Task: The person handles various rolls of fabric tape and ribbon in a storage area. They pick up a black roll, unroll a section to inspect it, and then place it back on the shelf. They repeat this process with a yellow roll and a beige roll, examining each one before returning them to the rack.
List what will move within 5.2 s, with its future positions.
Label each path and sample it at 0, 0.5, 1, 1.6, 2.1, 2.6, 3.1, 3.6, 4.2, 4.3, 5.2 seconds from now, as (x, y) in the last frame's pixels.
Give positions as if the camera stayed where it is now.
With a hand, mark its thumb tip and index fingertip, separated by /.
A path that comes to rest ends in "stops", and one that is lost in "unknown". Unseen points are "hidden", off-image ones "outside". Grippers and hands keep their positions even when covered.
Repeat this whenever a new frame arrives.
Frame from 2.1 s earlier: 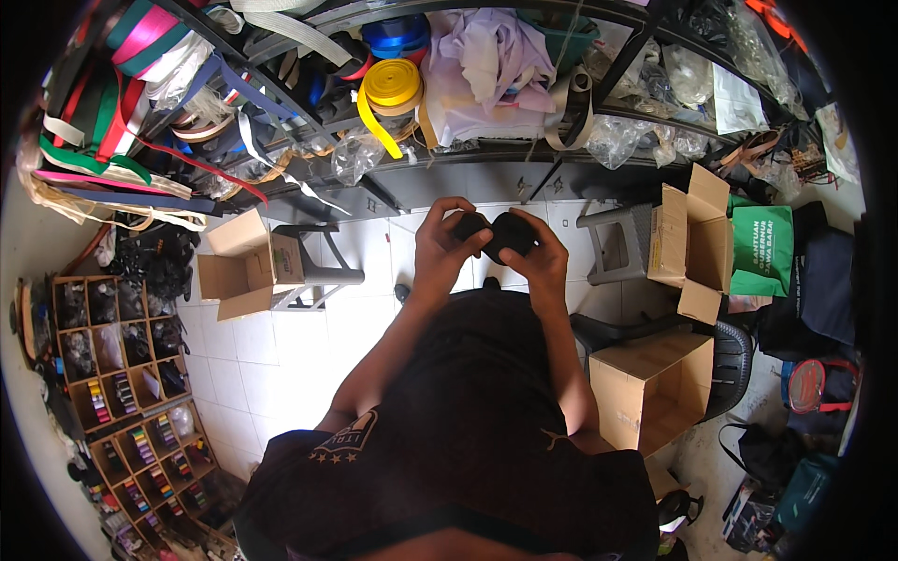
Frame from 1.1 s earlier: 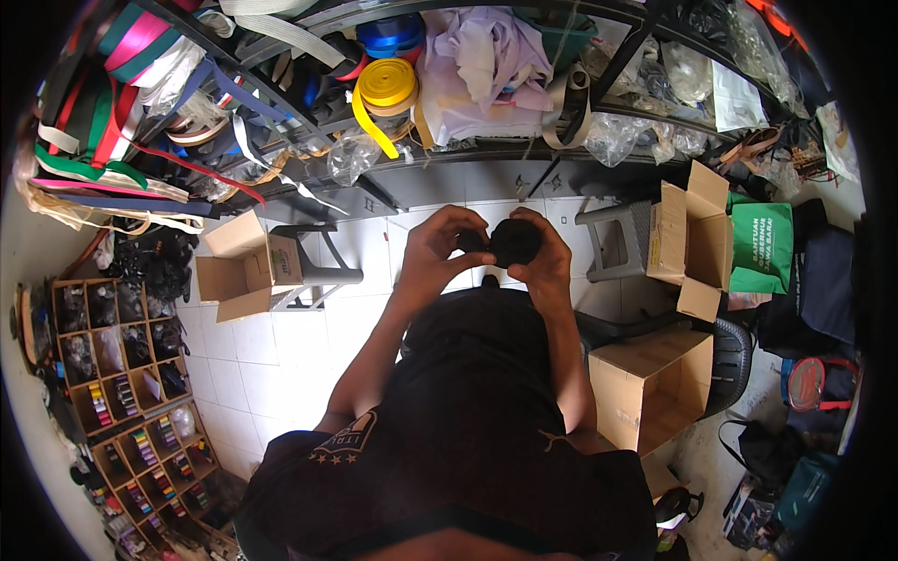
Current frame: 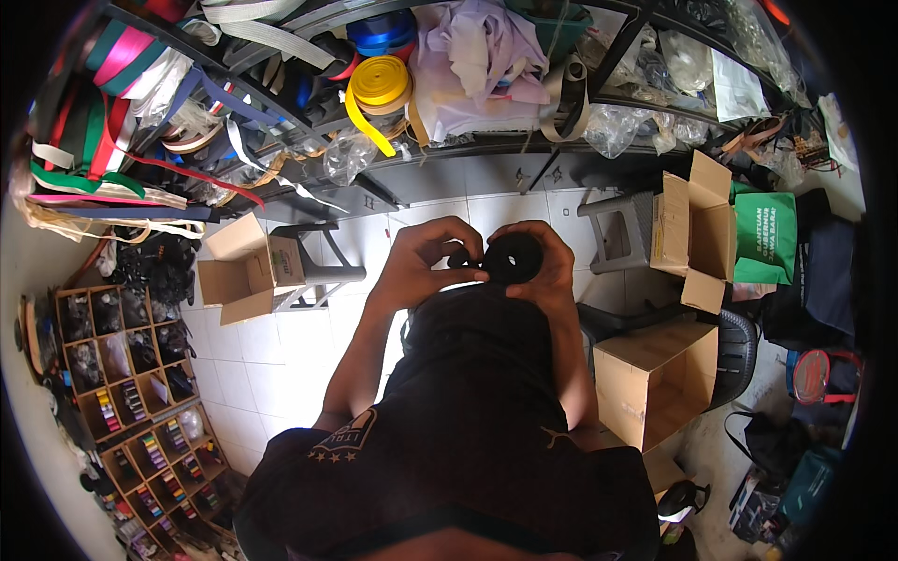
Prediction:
black webbing roll: (512, 259) (511, 246) (505, 243) (519, 246) (503, 214) (516, 232) (516, 237) (499, 219) (514, 231) (513, 229) (524, 242)
left hand: (481, 279)/(479, 254) (483, 266)/(482, 231) (489, 269)/(477, 246) (490, 257)/(485, 240) (488, 241)/(478, 228) (497, 253)/(491, 238) (494, 251)/(488, 237) (487, 237)/(479, 226) (490, 247)/(487, 229) (489, 246)/(487, 229) (481, 229)/(480, 224)
right hand: (499, 296)/(508, 227) (525, 270)/(508, 217) (497, 271)/(511, 212) (543, 256)/(510, 217) (501, 240)/(525, 199) (508, 253)/(521, 209) (540, 250)/(515, 209) (491, 244)/(513, 200) (524, 247)/(517, 205) (522, 247)/(517, 205) (536, 264)/(525, 210)

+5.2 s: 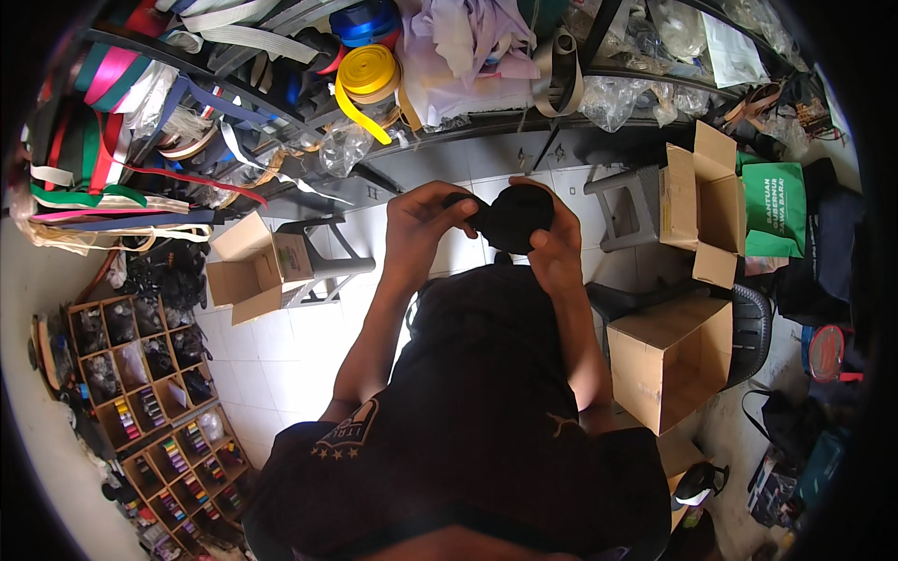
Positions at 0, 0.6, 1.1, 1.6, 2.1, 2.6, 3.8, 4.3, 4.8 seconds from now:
black webbing roll: (519, 217) (530, 234) (516, 239) (505, 225) (519, 212) (514, 137) outside outside outside
left hand: (474, 207)/(473, 202) (486, 220)/(481, 197) (475, 238)/(490, 211) (496, 264)/(481, 200) (513, 243)/(494, 190) (513, 177)/(485, 107) outside outside outside
right hand: (532, 238)/(518, 185) (531, 267)/(530, 193) (516, 275)/(528, 194) (508, 260)/(524, 182) (514, 246)/(530, 178) (519, 178)/(526, 102) outside unknown

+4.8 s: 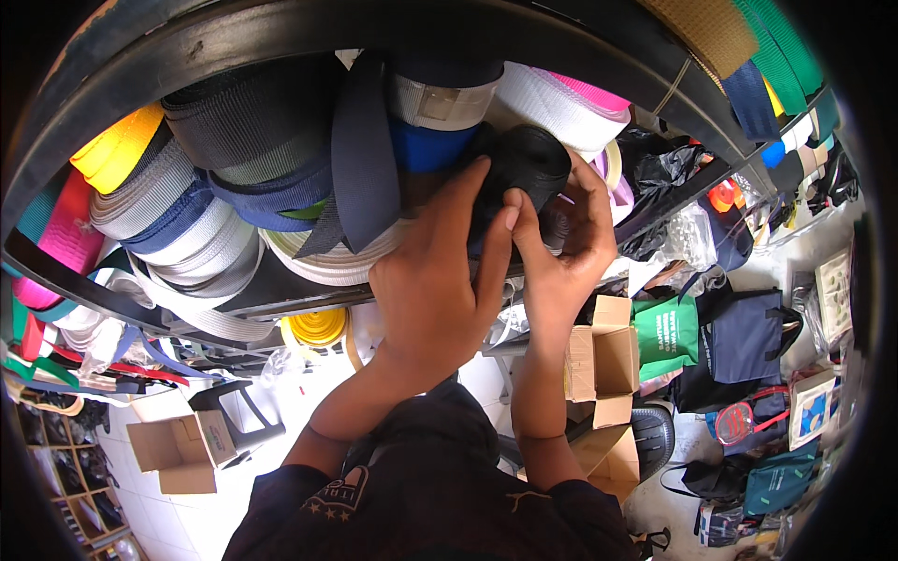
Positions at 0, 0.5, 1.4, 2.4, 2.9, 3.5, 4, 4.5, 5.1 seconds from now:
black webbing roll: (525, 171) (539, 176) (514, 184) (509, 170) (511, 172) (501, 181) stops
yellow webbing roll: (317, 325) (317, 325) (317, 325) (317, 325) (317, 325) (317, 325) (311, 311) (314, 311) (341, 349)
left hand: (506, 221)/(476, 170) (536, 214)/(499, 156) (528, 217)/(469, 162) (501, 245)/(449, 172) (495, 281)/(454, 204) (392, 389)/(399, 381) (308, 342)/(285, 327) (302, 327)/(284, 324) (323, 350)/(310, 340)
right hand: (507, 198)/(560, 153) (512, 200)/(578, 172) (489, 205)/(559, 162) (471, 187)/(553, 159) (476, 190)/(558, 163) (485, 334)/(508, 335) (311, 334)/(325, 279) (318, 336)/(329, 283) (351, 376)/(361, 323)

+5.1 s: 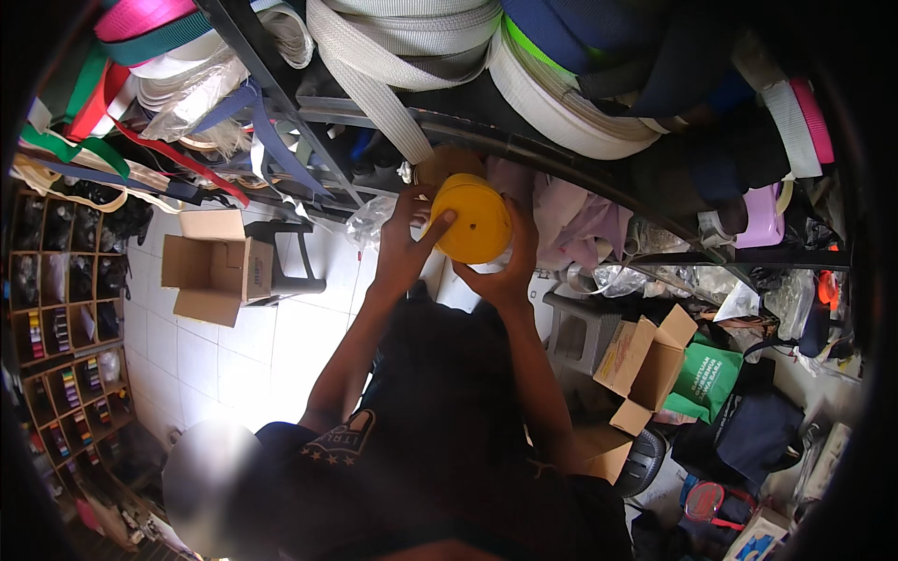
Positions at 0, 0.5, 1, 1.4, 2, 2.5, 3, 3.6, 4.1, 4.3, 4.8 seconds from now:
yellow webbing roll: (470, 220) (510, 278) (537, 327) (561, 410) (551, 429) (493, 420) (456, 402) (422, 415) (432, 390) (403, 384) (304, 347)
left hand: (451, 213)/(435, 199) (489, 263)/(486, 245) (519, 308)/(517, 279) (555, 391)/(558, 358) (541, 405)/(542, 393) (486, 388)/(498, 372) (450, 366)/(454, 359) (426, 378)/(429, 364) (401, 381)/(409, 351) (373, 369)/(373, 339) (326, 384)/(262, 342)
right hand: (461, 254)/(509, 203) (497, 299)/(552, 263) (548, 337)/(576, 300) (582, 384)/(579, 366) (579, 405)/(579, 388) (521, 397)/(528, 380) (491, 385)/(488, 371) (448, 387)/(447, 371) (475, 385)/(476, 358) (446, 387)/(447, 356) (346, 344)/(347, 304)

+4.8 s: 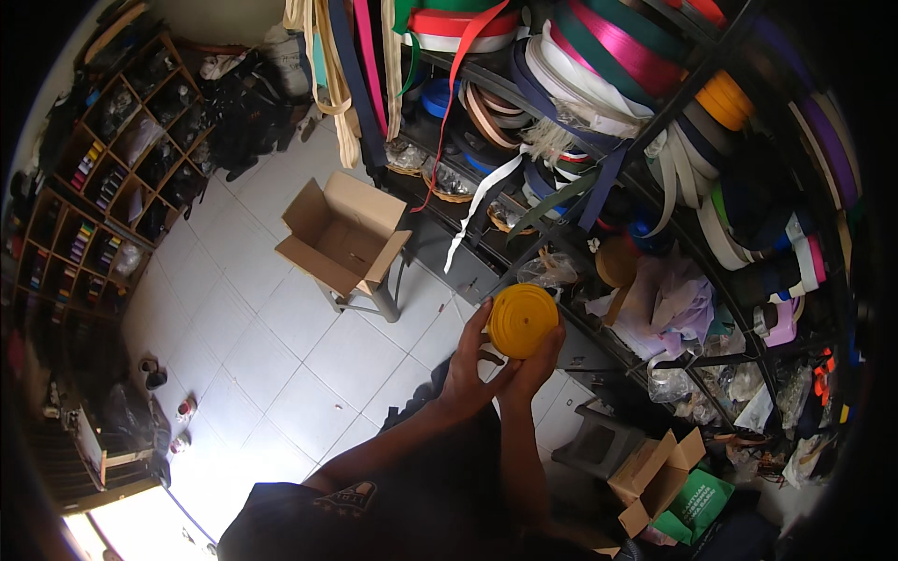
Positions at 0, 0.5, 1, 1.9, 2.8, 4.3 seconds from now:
yellow webbing roll: (523, 321) (471, 179) (505, 76) (496, 73) (645, 215) (790, 385)
left hand: (514, 363)/(485, 302) (472, 222)/(431, 165) (499, 121)/(463, 74) (475, 112)/(460, 72) (601, 241)/(605, 174) (755, 406)/(788, 368)
right hand: (565, 329)/(551, 309) (487, 212)/(515, 178) (503, 112)/(543, 79) (486, 97)/(528, 69) (613, 243)/(684, 257) (772, 386)/(797, 403)

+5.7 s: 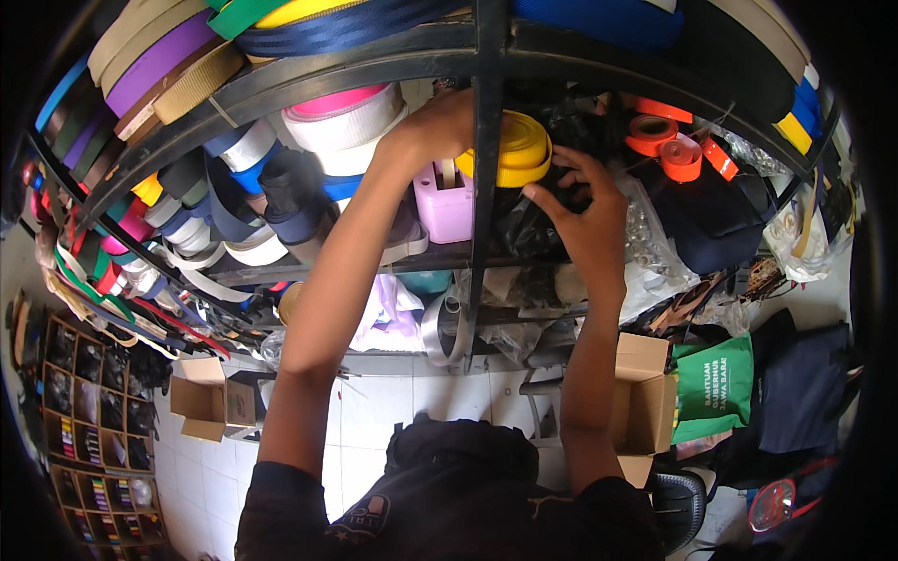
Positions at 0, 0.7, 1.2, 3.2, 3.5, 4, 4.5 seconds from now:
yellow webbing roll: (508, 149) (510, 146) (489, 145) stops
beige webbing roll: (290, 303) (290, 303) (290, 303) (302, 346) (309, 373) (351, 367) (377, 400)
left hand: (495, 126)/(494, 114) (488, 115)/(494, 108) (469, 355)/(475, 347) (306, 360)/(299, 343) (307, 379)/(305, 357) (340, 377)/(340, 361) (384, 401)/(390, 385)
right hand: (532, 190)/(558, 145) (529, 167)/(555, 129) (521, 233)/(536, 221) (294, 341)/(285, 311) (325, 364)/(311, 347) (377, 356)/(381, 342) (400, 379)/(402, 369)

